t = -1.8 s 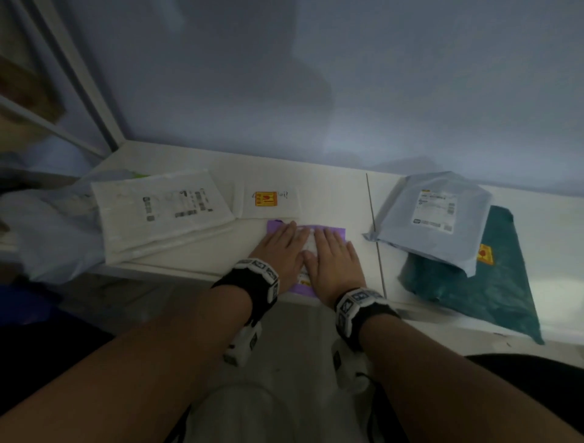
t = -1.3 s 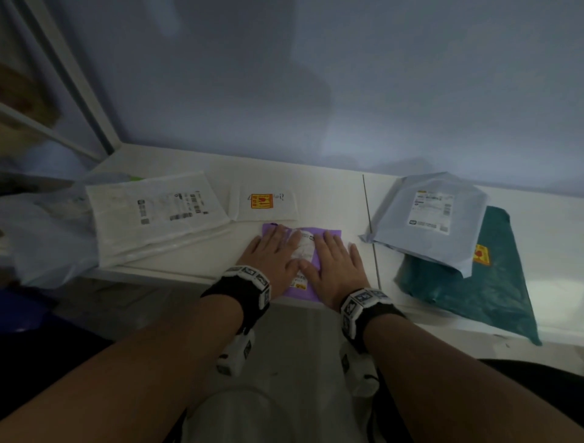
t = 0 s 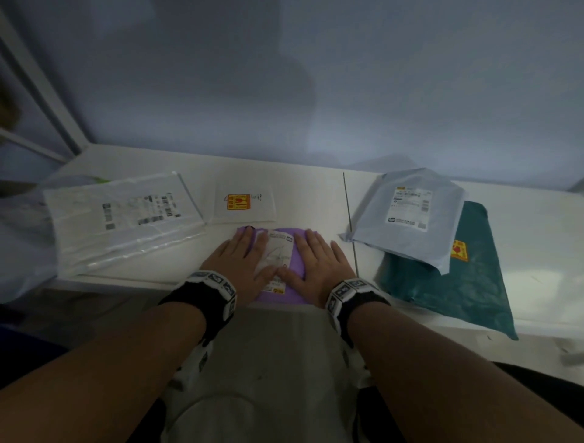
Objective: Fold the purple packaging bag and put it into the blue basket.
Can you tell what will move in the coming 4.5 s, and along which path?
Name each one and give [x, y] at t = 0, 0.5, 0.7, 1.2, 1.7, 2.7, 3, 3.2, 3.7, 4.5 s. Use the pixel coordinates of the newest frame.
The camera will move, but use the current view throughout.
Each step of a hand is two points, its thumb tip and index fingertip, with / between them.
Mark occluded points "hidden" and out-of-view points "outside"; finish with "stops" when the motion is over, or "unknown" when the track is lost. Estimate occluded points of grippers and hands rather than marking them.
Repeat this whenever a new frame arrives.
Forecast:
purple packaging bag: [276, 265] [275, 265] [277, 261] [263, 260] [265, 260] [108, 148] outside outside outside outside
left hand: [275, 265]/[262, 230] [273, 265]/[262, 230] [258, 257]/[260, 225] [287, 265]/[276, 233] [285, 277]/[276, 238] [118, 167]/[125, 181] outside/[24, 164] outside outside outside
right hand: [281, 269]/[299, 232] [283, 263]/[297, 232] [299, 261]/[307, 250] [282, 255]/[286, 231] [299, 239]/[304, 236] [204, 129]/[206, 134] [68, 97]/[97, 132] outside/[20, 134] outside outside

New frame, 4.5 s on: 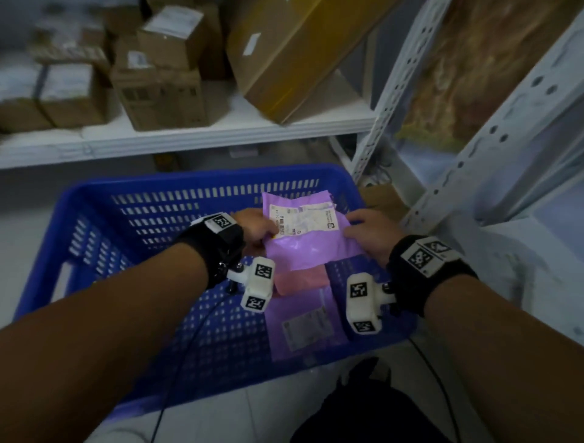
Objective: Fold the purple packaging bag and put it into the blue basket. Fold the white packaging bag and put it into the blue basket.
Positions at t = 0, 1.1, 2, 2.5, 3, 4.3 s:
purple packaging bag: [306, 230] [350, 332] hidden hidden hidden hidden
left hand: [274, 233]/[282, 230] [552, 251]/[530, 257] outside outside outside outside
right hand: [345, 238]/[336, 232] outside outside outside outside outside

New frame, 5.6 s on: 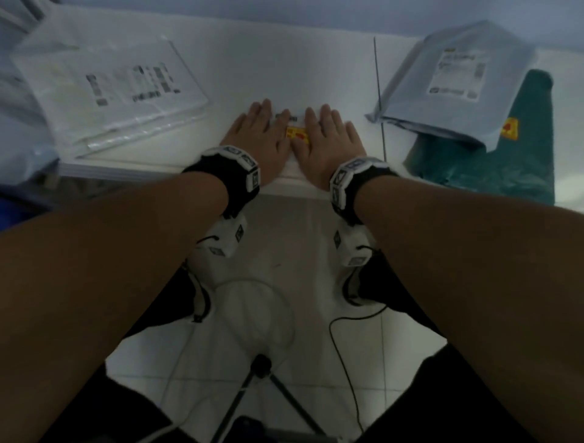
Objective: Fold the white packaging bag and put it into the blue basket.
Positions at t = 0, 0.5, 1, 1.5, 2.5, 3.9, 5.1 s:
left hand: [286, 137]/[283, 109] [287, 145]/[284, 116] [285, 148]/[277, 115] [285, 148]/[277, 116] [270, 150]/[275, 119] [266, 165]/[273, 113] [270, 126]/[253, 88]
right hand: [296, 139]/[311, 111] [294, 147]/[308, 117] [299, 154]/[304, 122] [298, 153]/[307, 120] [299, 160]/[304, 122] [327, 167]/[325, 132] [339, 125]/[342, 130]

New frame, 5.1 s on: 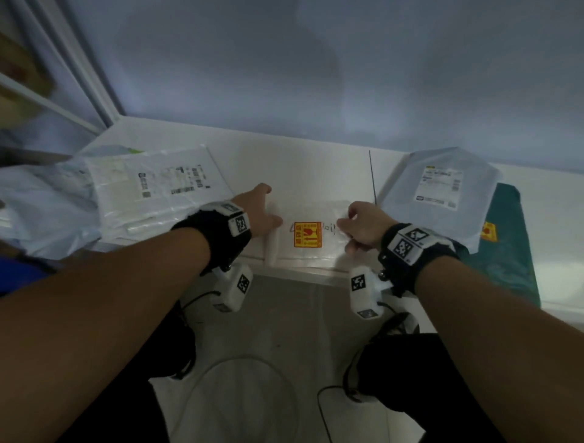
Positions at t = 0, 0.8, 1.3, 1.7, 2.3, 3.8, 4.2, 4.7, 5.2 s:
small white bag with yellow sticker: [308, 235] [309, 231] [309, 233] [305, 234] [316, 216] [284, 209] [287, 199] [290, 200] [295, 198]
left hand: [282, 219]/[270, 188] [306, 234]/[305, 209] [306, 236]/[306, 211] [277, 211]/[265, 193] [302, 184]/[300, 177] [291, 159]/[284, 174] [283, 156]/[275, 167] [271, 149]/[256, 160] [265, 152]/[259, 162]
right hand: [340, 222]/[343, 226] [313, 236]/[315, 211] [314, 238]/[320, 214] [311, 236]/[319, 215] [311, 194]/[335, 148] [298, 163]/[303, 173] [310, 154]/[314, 163] [316, 148]/[321, 159] [325, 146]/[327, 158]

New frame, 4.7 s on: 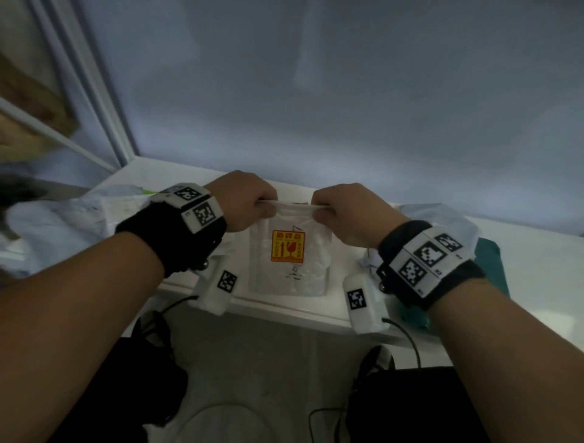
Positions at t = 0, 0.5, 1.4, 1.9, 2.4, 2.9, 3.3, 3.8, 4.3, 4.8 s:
small white bag with yellow sticker: [290, 249] [295, 248] [294, 242] [301, 245] [294, 251] [303, 248] [300, 251] [302, 229] [308, 218] [292, 274]
left hand: [276, 204]/[262, 213] [270, 206]/[265, 214] [262, 203]/[262, 214] [264, 207]/[267, 211] [279, 208]/[271, 213] [271, 208]/[268, 217] [266, 208]/[268, 219] [263, 198]/[265, 206] [265, 215]/[261, 205] [260, 227]/[258, 215]
right hand: [316, 206]/[320, 216] [324, 204]/[325, 214] [326, 200]/[328, 209] [335, 201]/[332, 212] [320, 208]/[319, 212] [329, 200]/[332, 212] [332, 209]/[328, 214] [328, 204]/[332, 207] [341, 211]/[345, 214] [302, 298]/[308, 293]

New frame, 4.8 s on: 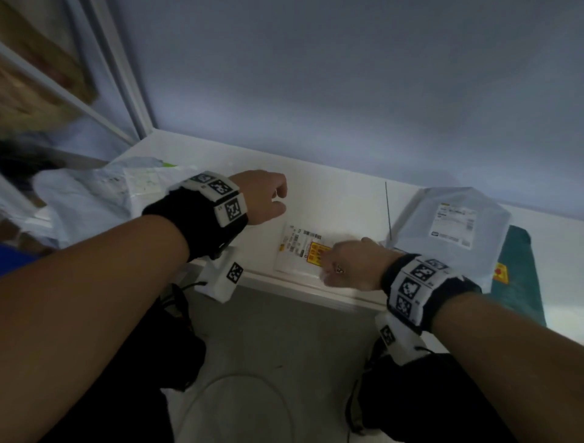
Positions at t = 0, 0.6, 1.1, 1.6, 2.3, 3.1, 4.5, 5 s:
left hand: [285, 203]/[283, 191] [309, 250]/[316, 227] [311, 250]/[313, 226] [313, 251]/[313, 227] [310, 248]/[312, 225] [296, 255]/[293, 223] [299, 267]/[294, 230] [293, 268]/[292, 226]
right hand: [325, 277]/[330, 273] [316, 248]/[323, 227] [318, 255]/[329, 232] [323, 257]/[332, 234] [317, 251]/[323, 228] [293, 242]/[296, 222] [325, 272]/[325, 237] [325, 273]/[323, 237]

